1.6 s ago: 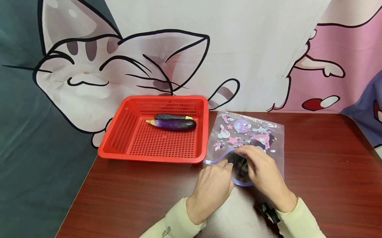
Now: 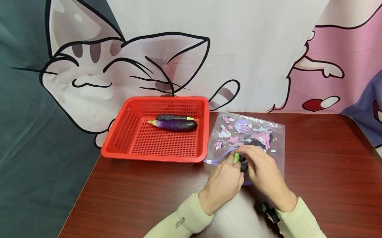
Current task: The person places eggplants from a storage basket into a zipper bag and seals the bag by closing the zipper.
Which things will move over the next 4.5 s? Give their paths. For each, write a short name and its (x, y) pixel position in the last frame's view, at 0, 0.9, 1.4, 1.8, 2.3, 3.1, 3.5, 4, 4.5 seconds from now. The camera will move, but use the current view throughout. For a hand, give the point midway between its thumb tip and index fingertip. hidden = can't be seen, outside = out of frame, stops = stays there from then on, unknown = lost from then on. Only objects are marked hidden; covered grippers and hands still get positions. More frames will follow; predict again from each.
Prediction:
left hand: (240, 169) (243, 171) (245, 171) (245, 178) (245, 178) (213, 149) (194, 133) (183, 123) (171, 116)

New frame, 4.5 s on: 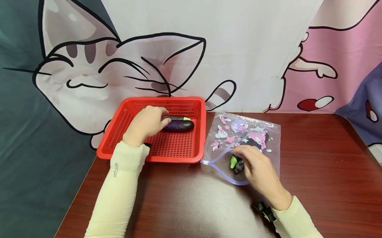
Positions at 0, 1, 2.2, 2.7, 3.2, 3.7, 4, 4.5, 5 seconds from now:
left hand: (168, 117) (153, 119) (153, 127) (151, 129) (150, 131) (151, 129) (150, 129) (150, 130) (151, 132)

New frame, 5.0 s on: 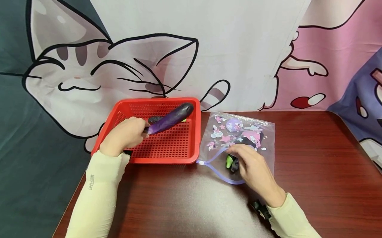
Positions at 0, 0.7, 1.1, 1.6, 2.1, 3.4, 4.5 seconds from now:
large glossy purple eggplant: (168, 121) (172, 119) (176, 123) (187, 135) (194, 145) (208, 172) (224, 174)
left hand: (146, 134) (154, 140) (158, 142) (166, 151) (170, 162) (177, 184) (194, 187)

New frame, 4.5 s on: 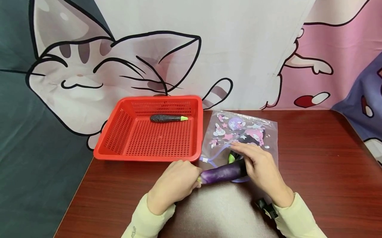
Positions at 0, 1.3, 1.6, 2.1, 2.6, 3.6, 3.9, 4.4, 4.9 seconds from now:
large glossy purple eggplant: (226, 173) (239, 167) (240, 165) (243, 163) (246, 161) (250, 157) (251, 157) (253, 155) (253, 154)
left hand: (195, 186) (213, 183) (217, 181) (218, 180) (225, 178) (231, 171) (233, 170) stops

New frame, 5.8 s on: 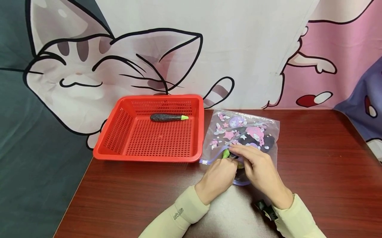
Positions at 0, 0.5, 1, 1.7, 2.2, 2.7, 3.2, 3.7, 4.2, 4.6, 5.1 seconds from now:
left hand: (235, 169) (235, 170) (233, 170) (234, 166) (215, 146) (194, 132) (177, 122) (167, 116) (160, 120) (160, 121) (158, 124)

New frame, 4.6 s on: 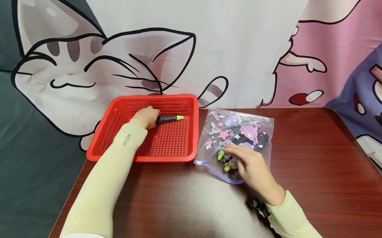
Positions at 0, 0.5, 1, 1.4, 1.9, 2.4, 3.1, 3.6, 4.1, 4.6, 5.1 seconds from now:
slender black eggplant with lime tip: (165, 119) (166, 122) (164, 124) (161, 122) (160, 119) (161, 120) (167, 124) (174, 130) (184, 142) (191, 151) (196, 163)
left hand: (155, 121) (153, 124) (152, 126) (151, 127) (151, 127) (154, 127) (157, 135) (166, 139) (177, 150) (185, 160) (186, 173)

